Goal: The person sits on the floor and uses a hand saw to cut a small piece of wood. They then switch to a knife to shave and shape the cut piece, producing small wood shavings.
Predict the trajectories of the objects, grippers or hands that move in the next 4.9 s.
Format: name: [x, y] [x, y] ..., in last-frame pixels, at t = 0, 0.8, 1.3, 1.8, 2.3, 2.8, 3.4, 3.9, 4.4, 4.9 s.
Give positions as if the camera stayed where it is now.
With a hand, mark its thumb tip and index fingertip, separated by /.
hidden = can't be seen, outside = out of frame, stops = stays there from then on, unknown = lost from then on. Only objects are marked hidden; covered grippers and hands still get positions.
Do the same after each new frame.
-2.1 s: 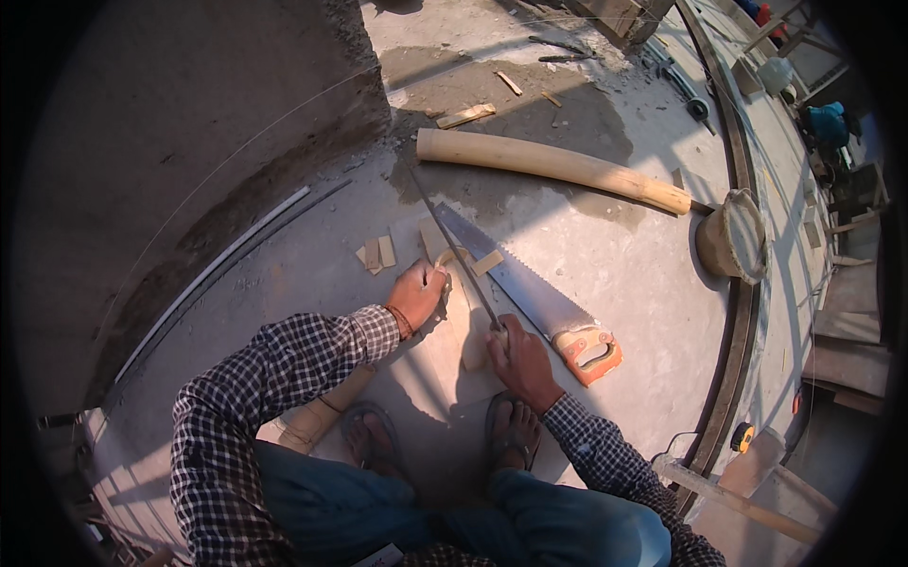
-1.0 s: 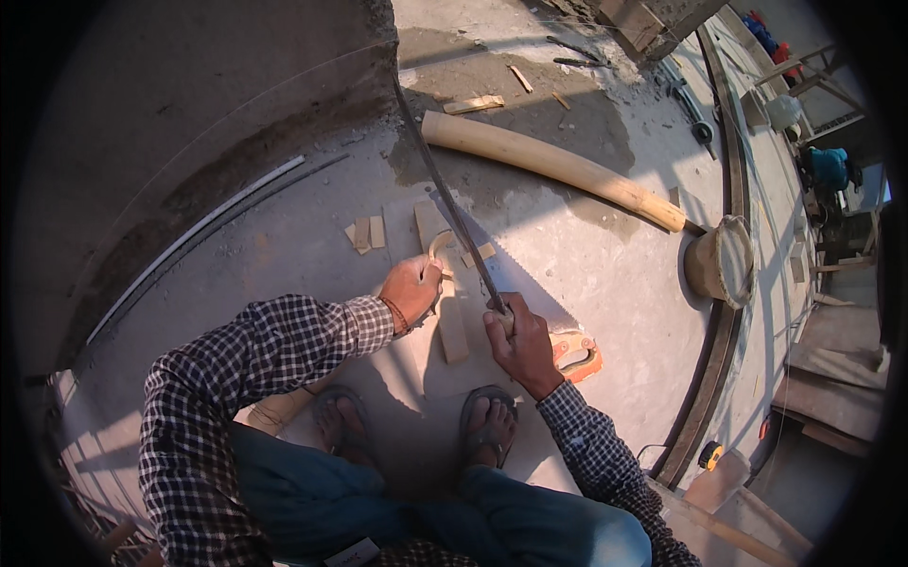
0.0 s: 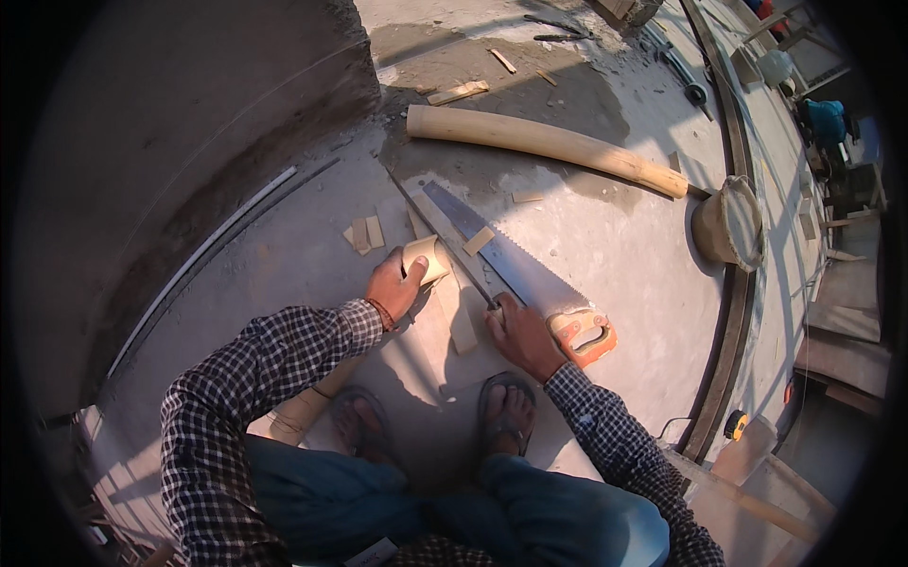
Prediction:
long machete with wooden handle: [453, 252] [451, 238] [450, 255] [449, 253] [451, 249] [457, 262] [471, 244] [444, 249] stops
left hand: [422, 255]/[412, 267] [430, 250]/[410, 234] [436, 263]/[423, 262] [437, 267]/[425, 263] [436, 262]/[426, 265] [424, 259]/[411, 263] [424, 252]/[415, 243] [429, 257]/[418, 245] [430, 262]/[419, 261] [431, 261]/[420, 262]
right hand: [488, 316]/[501, 302] [484, 319]/[493, 306] [485, 326]/[496, 316] [490, 327]/[500, 314] [496, 321]/[504, 308] [490, 326]/[502, 314] [495, 323]/[505, 314] [480, 328]/[488, 317] [483, 331]/[492, 320] [485, 328]/[496, 313]

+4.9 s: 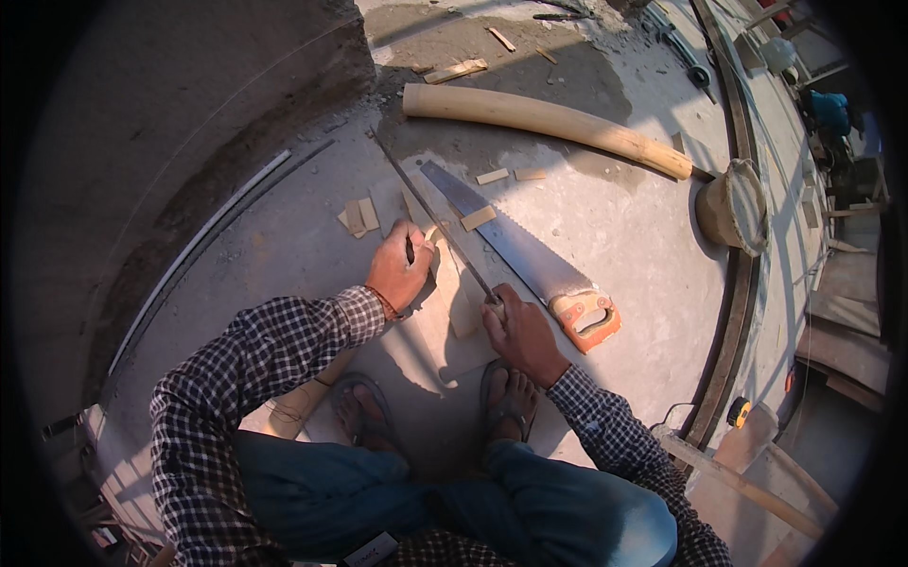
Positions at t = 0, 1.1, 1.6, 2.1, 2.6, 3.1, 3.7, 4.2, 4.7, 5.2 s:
long machete with wooden handle: [445, 234] [444, 249] [447, 225] [440, 231] [437, 222] [447, 210] [439, 241] [439, 247] [456, 227] [503, 211]
curved bamboo piece: [431, 235] [421, 232] [430, 232] [427, 231] [426, 228] [412, 243] [410, 231] [410, 223] [411, 235] [450, 273]
left hand: [427, 242]/[416, 244] [436, 239]/[412, 237] [429, 236]/[420, 226] [422, 245]/[411, 238] [418, 238]/[407, 233] [415, 257]/[396, 233] [412, 254]/[391, 230] [401, 228]/[394, 225] [411, 233]/[409, 233] [449, 259]/[449, 266]
right hand: [485, 311]/[496, 295] [479, 319]/[491, 303] [486, 314]/[494, 299] [479, 312]/[489, 294] [477, 312]/[486, 293] [481, 304]/[491, 286] [479, 309]/[491, 294] [478, 315]/[492, 301] [479, 308]/[489, 297] [481, 291]/[494, 285]

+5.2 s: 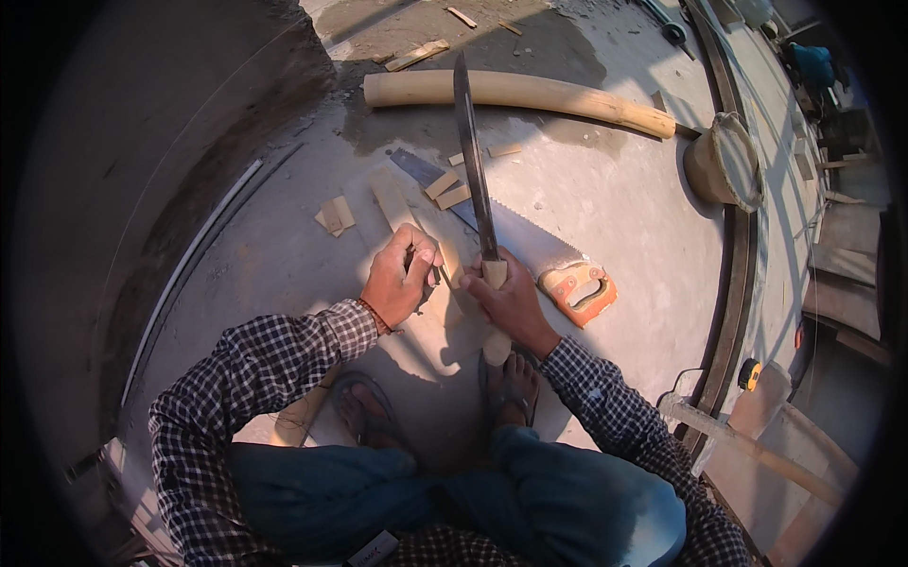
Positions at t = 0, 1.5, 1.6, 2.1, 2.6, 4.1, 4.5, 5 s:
long machete with wooden handle: [478, 191] [478, 188] [472, 187] [450, 171] [414, 210] [425, 221] [451, 236] [514, 223]
curved bamboo piece: [430, 261] [448, 280] [448, 279] [417, 236] [404, 222] [398, 223] [389, 227] [410, 193]
left hand: [427, 247]/[428, 254] [435, 281]/[428, 270] [440, 273]/[435, 257] [413, 243]/[406, 236] [397, 230]/[388, 222] [395, 224]/[387, 216] [390, 225]/[383, 217] [410, 191]/[405, 180]
right hand: [465, 276]/[478, 268] [468, 287]/[483, 265] [467, 284]/[482, 258] [475, 276]/[486, 262] [462, 300]/[472, 289] [465, 300]/[476, 286] [482, 299]/[497, 284] [506, 286]/[513, 288]

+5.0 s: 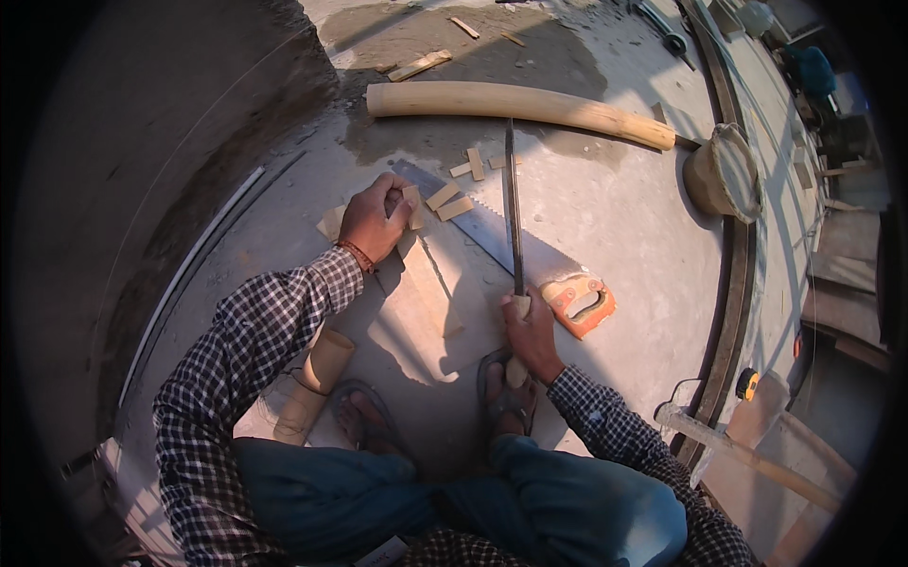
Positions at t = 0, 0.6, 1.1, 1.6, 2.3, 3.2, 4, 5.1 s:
long machete with wooden handle: [514, 234] [541, 231] [541, 228] [540, 224] [435, 212] [428, 215] [407, 233] [409, 233]
curved bamboo piece: [410, 203] [488, 172] stops
small flat bamboo slat: [455, 208] [455, 208] [455, 208] [468, 206] [397, 224] stops
left hand: [411, 200]/[405, 190] [464, 175]/[464, 153] [453, 198]/[463, 194] [461, 204]/[468, 196] [396, 230]/[386, 220] [397, 221]/[387, 213] [397, 233]/[386, 226] [399, 233]/[385, 222]
right hand: [505, 296]/[512, 298] [527, 301]/[531, 300] [528, 299]/[532, 298] [527, 300]/[531, 298] [471, 307]/[477, 292] [465, 313]/[473, 299] [454, 318]/[461, 302] [456, 315]/[465, 295]

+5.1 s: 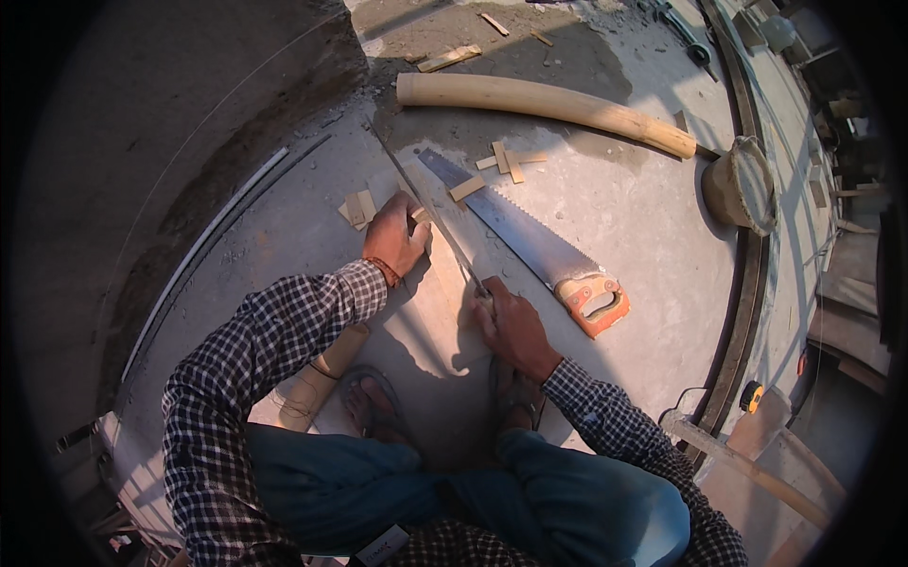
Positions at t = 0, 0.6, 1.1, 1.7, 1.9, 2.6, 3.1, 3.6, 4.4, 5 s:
long machete with wooden handle: [436, 223] [445, 223] [439, 216] [437, 220] [428, 205] [426, 217] [439, 230] [441, 234] [457, 244] [450, 244]
small flat bamboo slat: [420, 215] [425, 213] [424, 209] [422, 212] [409, 200] [398, 200] [423, 222] [427, 228] [417, 223] [418, 225]
left hand: [424, 222]/[411, 210] [426, 219]/[414, 207] [422, 238]/[400, 219] [399, 240]/[386, 221] [393, 239]/[385, 220] [335, 233]/[329, 219] [403, 232]/[387, 219] [431, 232]/[410, 214] [417, 222]/[406, 213] [414, 229]/[406, 216]
right hand: [477, 305]/[486, 287] [483, 303]/[491, 286] [482, 299]/[490, 281] [480, 300]/[490, 282] [479, 301]/[490, 281] [474, 298]/[489, 279] [484, 306]/[495, 290] [488, 313]/[498, 296] [494, 306]/[507, 297] [486, 314]/[497, 303]

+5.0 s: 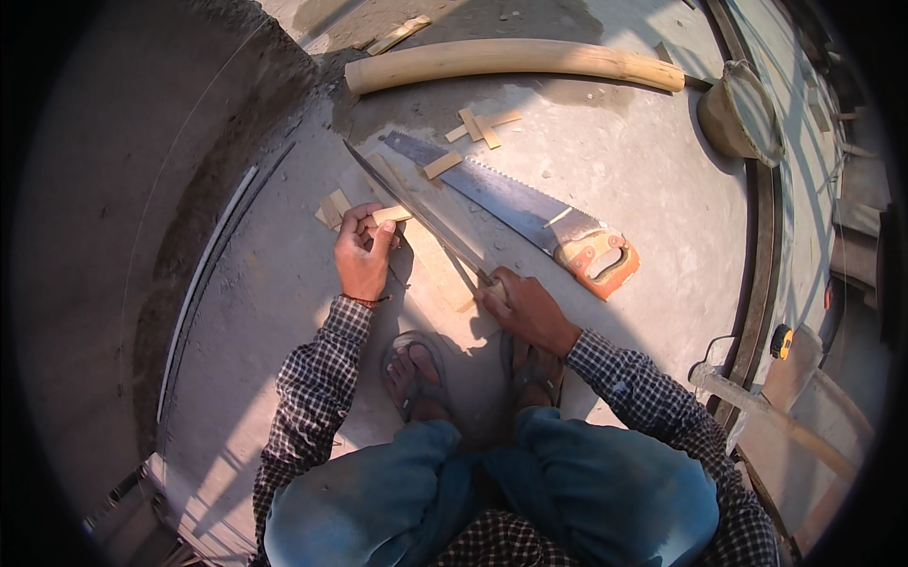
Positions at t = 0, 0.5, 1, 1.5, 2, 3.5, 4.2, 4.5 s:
long machete with wooden handle: [430, 227] [409, 221] [435, 219] [414, 215] [411, 214] [426, 220] stops
small flat bamboo slat: [392, 214] [392, 220] [400, 218] [395, 213] [392, 210] [363, 219] [385, 216] [398, 175]
left hand: [388, 219]/[378, 207] [388, 222]/[373, 207] [399, 219]/[385, 211] [398, 212]/[384, 213] [394, 209]/[382, 211] [350, 210]/[347, 213] [386, 212]/[381, 206] [401, 177]/[399, 175]

